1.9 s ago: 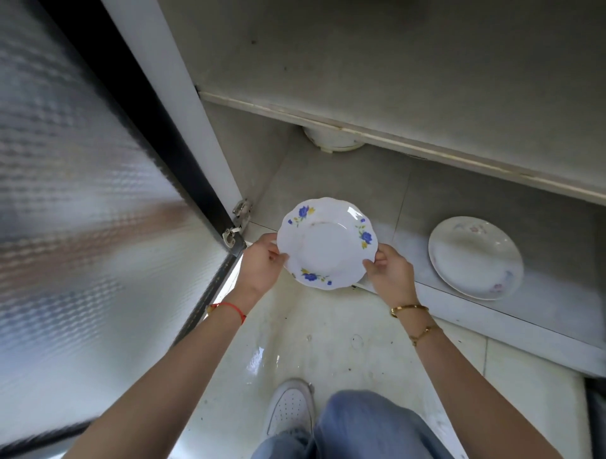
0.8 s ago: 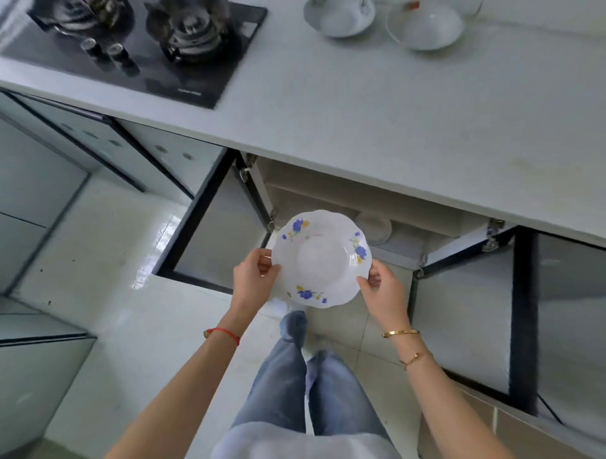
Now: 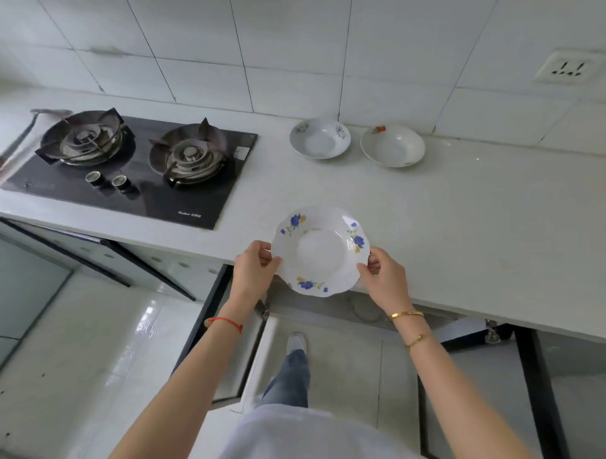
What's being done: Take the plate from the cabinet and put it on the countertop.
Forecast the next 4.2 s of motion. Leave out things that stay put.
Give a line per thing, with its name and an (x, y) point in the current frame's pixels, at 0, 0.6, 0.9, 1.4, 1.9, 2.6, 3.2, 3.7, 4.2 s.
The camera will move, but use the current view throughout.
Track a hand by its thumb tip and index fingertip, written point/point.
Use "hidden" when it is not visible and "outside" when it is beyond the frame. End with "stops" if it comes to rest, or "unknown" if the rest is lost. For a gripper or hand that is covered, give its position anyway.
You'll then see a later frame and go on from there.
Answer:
scalloped white plate with blue flowers: (320, 251) (307, 189) (306, 191) stops
left hand: (277, 257)/(272, 251) (274, 190)/(272, 187) (275, 193)/(272, 191) (273, 194)/(271, 190) (270, 193)/(269, 181) (234, 309)/(239, 286) (263, 419)/(269, 391) (351, 440)/(353, 413) (357, 356)/(355, 345)
right hand: (361, 266)/(360, 257) (338, 198)/(342, 199) (335, 198)/(337, 197) (334, 198)/(340, 196) (373, 194)/(374, 181) (390, 330)/(394, 307) outside/(458, 451) outside (444, 377)/(446, 365)

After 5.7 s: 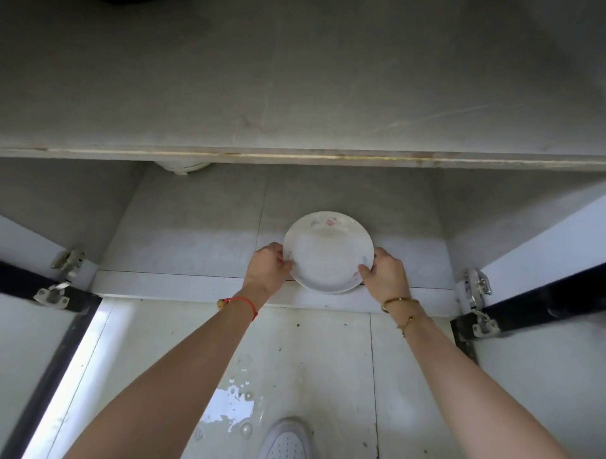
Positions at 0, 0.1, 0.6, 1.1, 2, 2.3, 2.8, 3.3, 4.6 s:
round white plate with pink flowers: (329, 252) (326, 258) (321, 279) hidden hidden hidden hidden hidden hidden
left hand: (289, 261)/(285, 259) (285, 266)/(282, 263) (257, 294)/(256, 281) unknown
right hand: (361, 265)/(369, 255) (363, 273)/(368, 262) (379, 313)/(381, 290) unknown

